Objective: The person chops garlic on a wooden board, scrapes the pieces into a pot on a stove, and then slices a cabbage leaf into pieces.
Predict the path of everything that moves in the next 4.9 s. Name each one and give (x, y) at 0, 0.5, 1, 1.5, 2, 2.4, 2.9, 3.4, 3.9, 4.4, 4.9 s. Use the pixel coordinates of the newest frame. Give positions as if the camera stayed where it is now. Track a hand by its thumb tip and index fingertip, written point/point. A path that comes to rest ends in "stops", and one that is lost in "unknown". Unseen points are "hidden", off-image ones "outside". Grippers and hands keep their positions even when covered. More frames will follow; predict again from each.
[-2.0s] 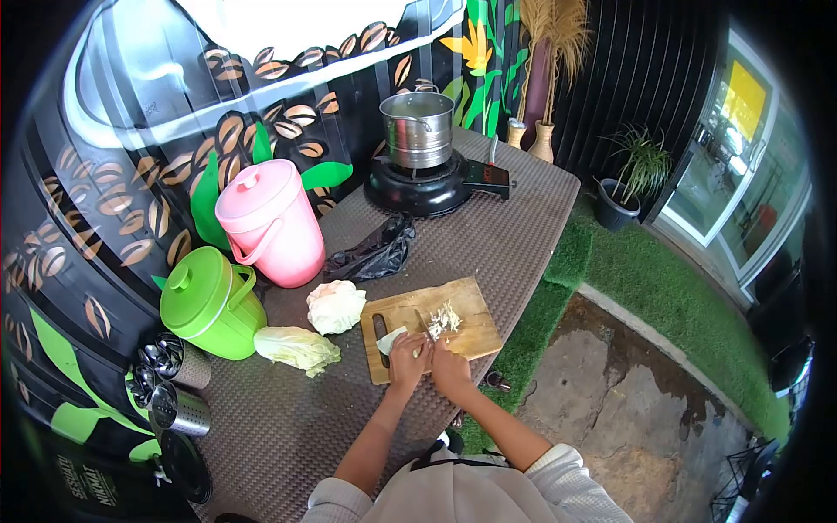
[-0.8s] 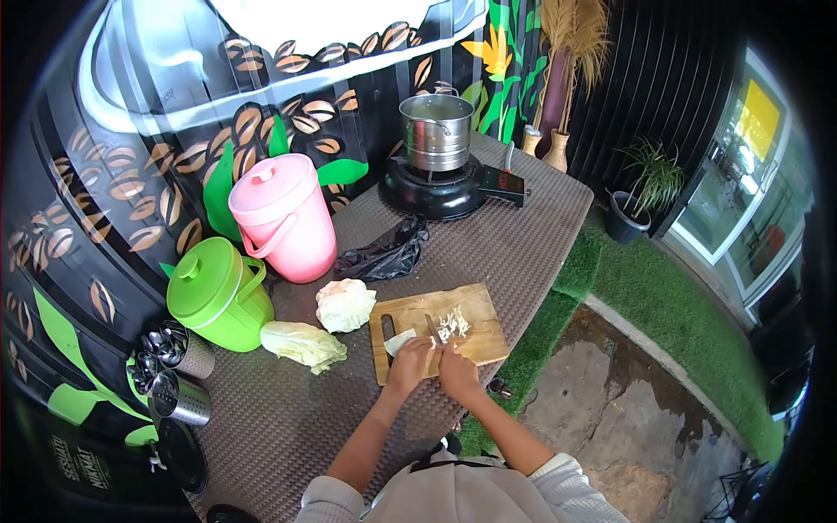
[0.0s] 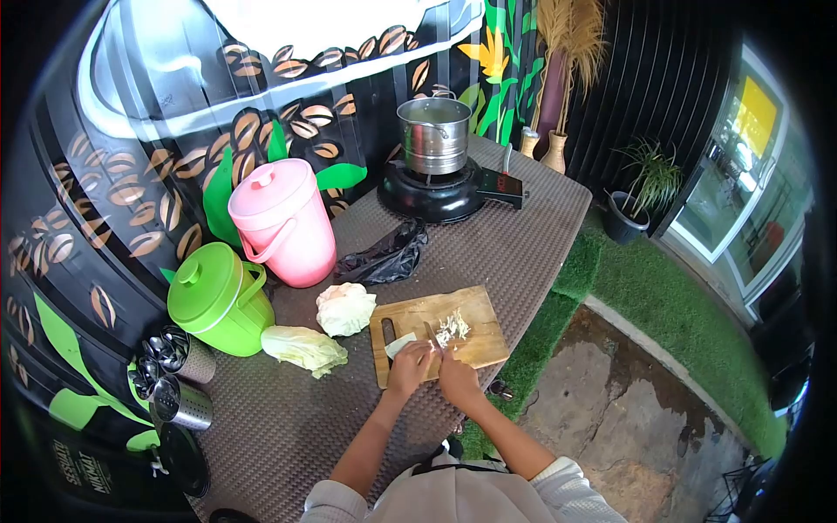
right hand: (445, 371)/(449, 362) (440, 372)/(447, 364) (439, 367)/(445, 360) (441, 368)/(446, 362) (441, 373)/(447, 365) (444, 378)/(450, 368) (443, 376)/(449, 368) (440, 372)/(446, 364) (441, 364)/(446, 355) (449, 365)/(453, 352) (453, 354)/(459, 348)

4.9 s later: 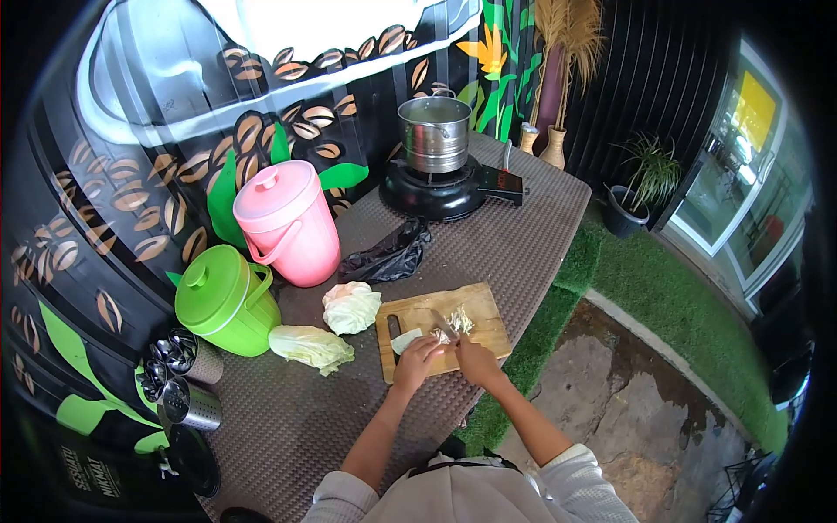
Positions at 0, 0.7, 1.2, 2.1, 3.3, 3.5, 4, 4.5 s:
kitchen knife: (446, 327) (468, 337) (450, 348) (472, 324) (486, 325) (489, 330) (491, 335) (475, 339)
small cabbage leaf piece: (404, 340) (413, 343) (416, 346) (384, 339) (380, 350) stops
left hand: (437, 349)/(437, 343) (420, 350)/(416, 340) (413, 346)/(415, 338) (385, 340)/(386, 331) (458, 331)/(468, 323) (463, 329)/(467, 319) (469, 344)/(460, 321) (466, 339)/(455, 317)
right hand: (457, 349)/(463, 344) (476, 361)/(484, 360) (459, 368)/(466, 364) (481, 345)/(486, 340) (495, 346)/(500, 342) (498, 350)/(502, 347) (495, 358)/(504, 353) (478, 366)/(491, 351)

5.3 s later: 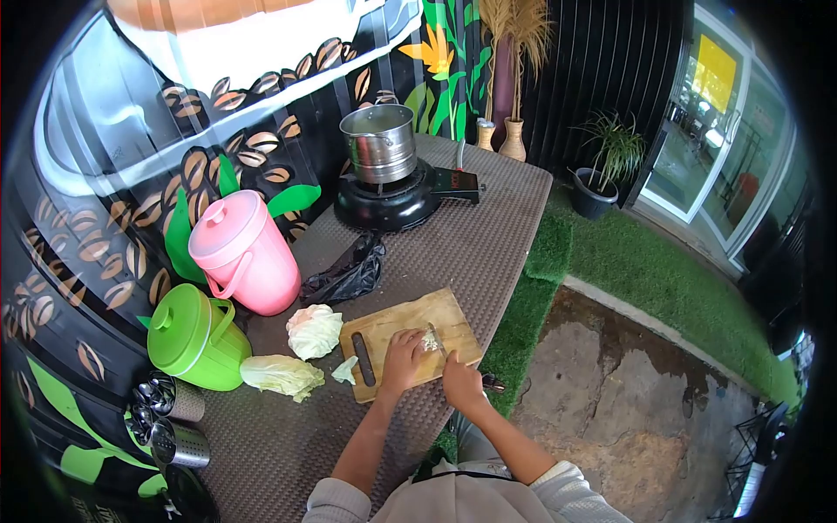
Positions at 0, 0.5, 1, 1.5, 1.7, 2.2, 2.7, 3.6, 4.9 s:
kitchen knife: (439, 343) (433, 338) (430, 337) (429, 338) (429, 330) (427, 332) stops
right hand: (450, 374)/(456, 359) (442, 370)/(446, 361) (440, 372)/(446, 363) (440, 375)/(445, 363) (442, 359)/(445, 344) stops

